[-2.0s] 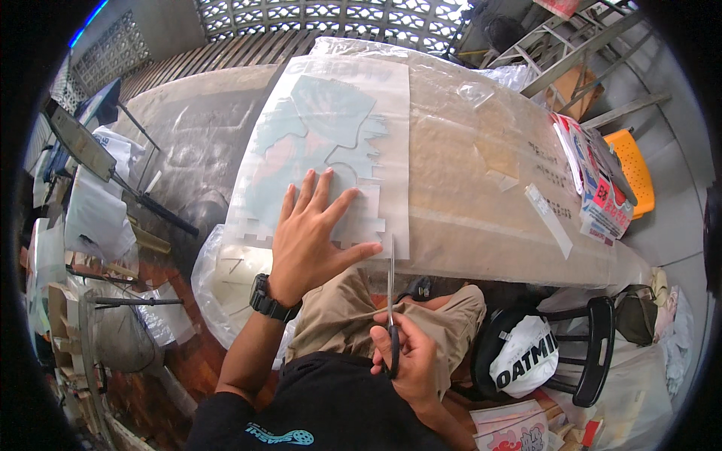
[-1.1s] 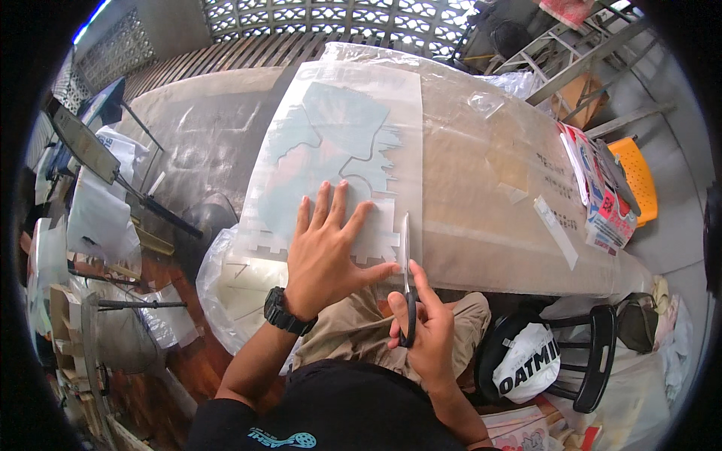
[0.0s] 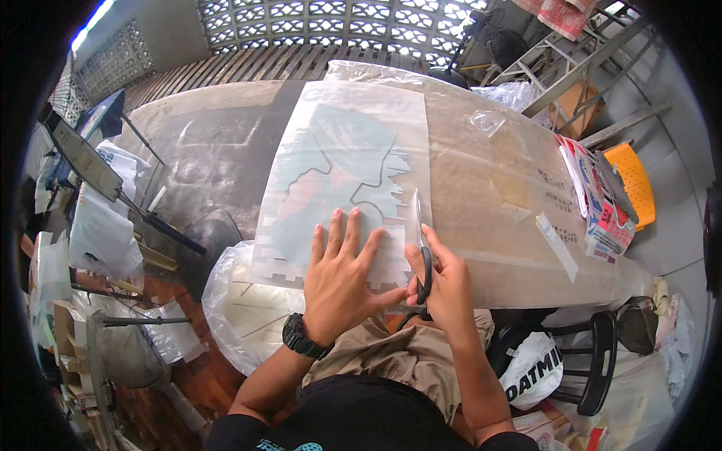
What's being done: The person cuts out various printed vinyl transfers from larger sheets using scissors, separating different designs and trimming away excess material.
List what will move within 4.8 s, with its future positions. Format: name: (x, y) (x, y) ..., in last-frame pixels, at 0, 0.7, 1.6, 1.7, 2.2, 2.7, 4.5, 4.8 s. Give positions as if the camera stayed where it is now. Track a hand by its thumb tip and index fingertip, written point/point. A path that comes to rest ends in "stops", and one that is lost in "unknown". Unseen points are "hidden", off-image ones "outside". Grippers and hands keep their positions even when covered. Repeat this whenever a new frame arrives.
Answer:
black-handled scissors: (422, 240) (424, 206) (420, 144) (420, 138) (440, 96) (416, 211) (446, 255) (446, 255)
large maroon graphic transfer sheet: (346, 184) (346, 184) (349, 178) (351, 179) (345, 178) (315, 178) hidden (626, 127)
left hand: (403, 290)/(379, 229) (408, 294)/(380, 233) (406, 297)/(379, 240) (406, 297)/(379, 240) (403, 308)/(380, 244) (252, 261)/(281, 231) unknown
right hand: (408, 247)/(420, 229) (411, 209)/(422, 198) (408, 140)/(419, 141) (408, 133)/(418, 134) (421, 90)/(432, 85) (437, 229)/(429, 208) (548, 233)/(535, 192) (596, 236)/(585, 216)

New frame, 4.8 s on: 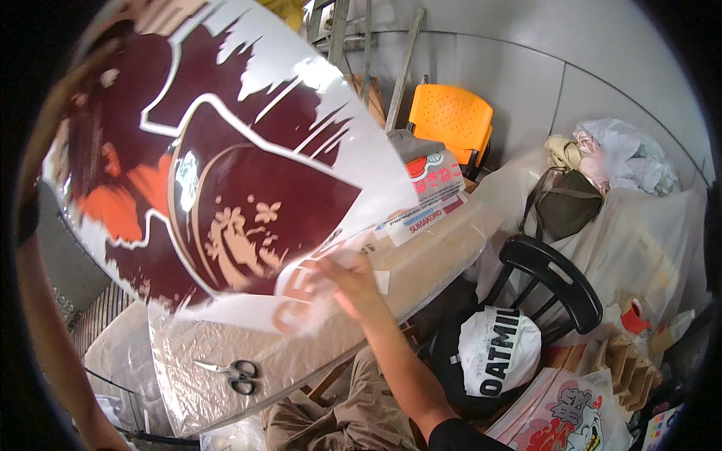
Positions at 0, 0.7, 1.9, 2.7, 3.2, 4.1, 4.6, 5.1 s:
black-handled scissors: (229, 372) (229, 372) (229, 372) (229, 372) (229, 372) (225, 399) (209, 390) (212, 391)
large maroon graphic transfer sheet: (214, 180) (411, 159) (394, 164) stops
small transfer with tan characters: (330, 275) (330, 275) (332, 273) (210, 370) (194, 364) (153, 345) (162, 349) (161, 351)
left hand: (140, 35)/(153, 13) (363, 158)/(367, 139) (336, 199)/(332, 187) (208, 366)/(191, 342) (192, 373)/(157, 358) (164, 360)/(127, 341) (174, 365)/(132, 342) (175, 367)/(135, 342)
right hand: (324, 258)/(312, 249) (435, 171)/(430, 173) (369, 289)/(375, 270) (254, 366)/(245, 363) (258, 369)/(250, 355) (244, 443)/(232, 402) (220, 411)/(212, 392) (223, 409)/(219, 392)

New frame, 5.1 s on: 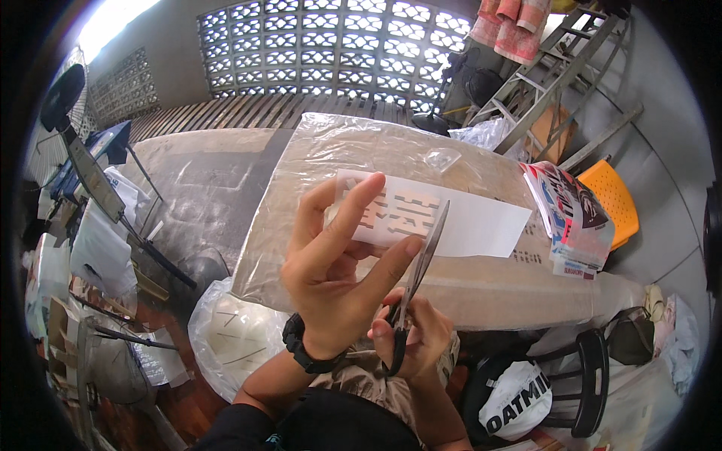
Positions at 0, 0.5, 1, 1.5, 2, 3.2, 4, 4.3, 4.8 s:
black-handled scissors: (406, 298) (406, 298) (399, 294) (382, 295) (429, 246) (377, 313) (381, 314) (382, 314) (388, 310)
small transfer with tan characters: (393, 212) (395, 212) (384, 212) (359, 230) (375, 240) (365, 221) (372, 223) (376, 225) (383, 229)
blank white rectangular film offcut: hidden hidden (452, 217) (430, 258) stops
left hand: (412, 247)/(378, 175) (413, 245)/(384, 175) (403, 242)/(377, 183) (374, 249)/(344, 206) (360, 265)/(307, 191) (370, 258)/(355, 212) (378, 260)/(360, 213) unknown
right hand: (370, 316)/(384, 297) (372, 313)/(386, 297) (371, 307)/(382, 295) (365, 301)/(370, 293) (387, 257)/(406, 238) (351, 334)/(363, 319) (354, 330)/(366, 319) (356, 330)/(367, 318) (362, 323)/(374, 310)

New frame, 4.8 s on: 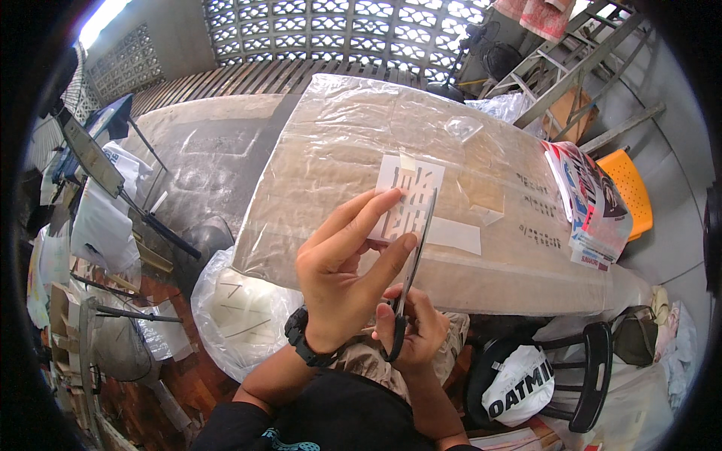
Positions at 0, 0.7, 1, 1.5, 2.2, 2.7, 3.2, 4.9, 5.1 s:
black-handled scissors: (405, 291) (403, 279) (435, 266) (398, 301) (392, 287) (395, 292) (398, 296) (469, 236) (467, 264)
small transfer with tan characters: (406, 201) (399, 214) (386, 223) (356, 195) (367, 195) (375, 199) (381, 201) (405, 240) (406, 231)
left hand: (406, 243)/(395, 188) (402, 245)/(392, 205) (387, 238)/(380, 210) (366, 213)/(367, 187) (387, 224)/(373, 177) (393, 229)/(383, 182) (399, 233)/(384, 183) (398, 245)/(379, 170) (392, 247)/(390, 218)
right hand: (374, 304)/(388, 290) (382, 288)/(387, 282) (410, 271)/(414, 263) (361, 336)/(381, 303) (362, 307)/(373, 290) (366, 307)/(378, 294) (369, 308)/(381, 296) (429, 245)/(446, 227) (432, 263)/(447, 249)

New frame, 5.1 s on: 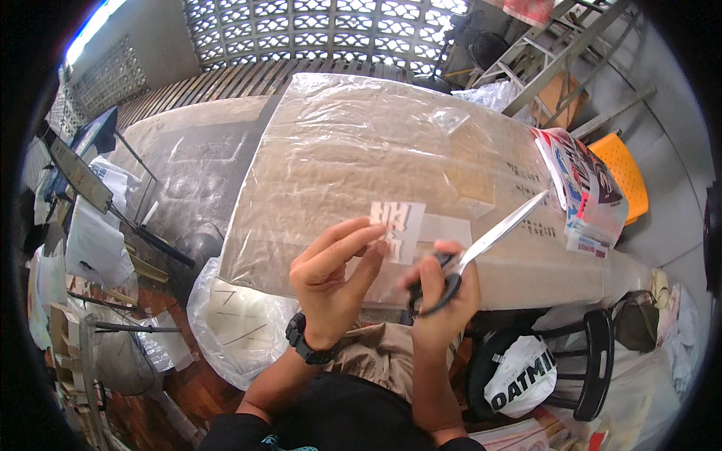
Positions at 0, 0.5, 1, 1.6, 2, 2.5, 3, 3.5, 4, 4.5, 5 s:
black-handled scissors: (461, 262) (399, 306) (399, 307) (399, 306) (400, 303) (403, 296) (405, 291) (408, 289) (534, 249) (533, 260) (533, 260)
small transfer with tan characters: (395, 231) (392, 203) (398, 210) (400, 210) (399, 211) (402, 217) (405, 224) (393, 220) (369, 240) (464, 252) (612, 167)
left hand: (381, 248)/(377, 218) (389, 243)/(378, 193) (393, 251)/(384, 199) (394, 249)/(388, 200) (395, 250)/(387, 200) (399, 261)/(388, 205) (401, 260)/(393, 211) (396, 254)/(384, 204) (352, 238)/(375, 232) (460, 246)/(474, 242) (433, 267)/(452, 219)
right hand: (424, 263)/(439, 247) (368, 328)/(380, 313) (368, 326)/(382, 313) (369, 323)/(383, 310) (368, 323)/(383, 310) (371, 315)/(387, 302) (373, 308)/(388, 298) (385, 293)/(395, 286) (521, 263)/(535, 250) (483, 248)/(481, 236) (619, 170)/(617, 172)

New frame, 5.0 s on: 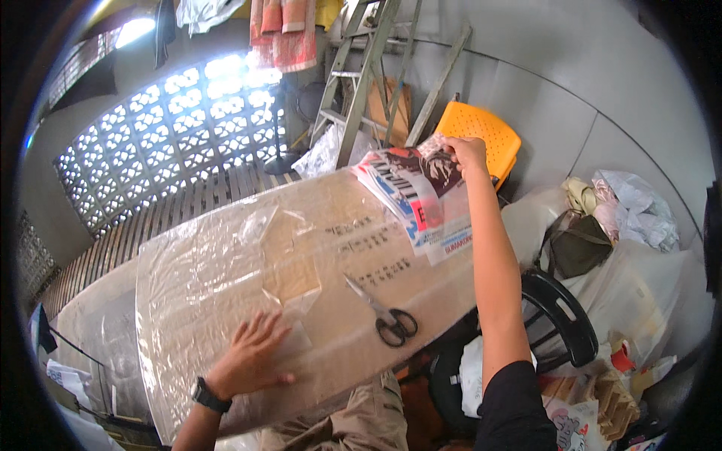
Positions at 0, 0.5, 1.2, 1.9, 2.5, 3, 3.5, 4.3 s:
red and gray demon transfer sheet: (570, 431) (570, 431) (570, 431) (570, 431) outside outside (540, 445) outside
dark gray T-shirt-shaped cutout: hidden hidden hidden hidden hidden hidden outside (581, 449)
left hand: (294, 373)/(286, 325) (280, 410)/(270, 381) outside (223, 437)/(220, 440) (313, 428)/(307, 428) outside (489, 437)/(496, 410) outside/(345, 442)
right hand: (444, 142)/(444, 146) (474, 223)/(472, 220) (470, 325)/(465, 314) (517, 416)/(520, 415) outside outside outside (621, 431)/(619, 431)

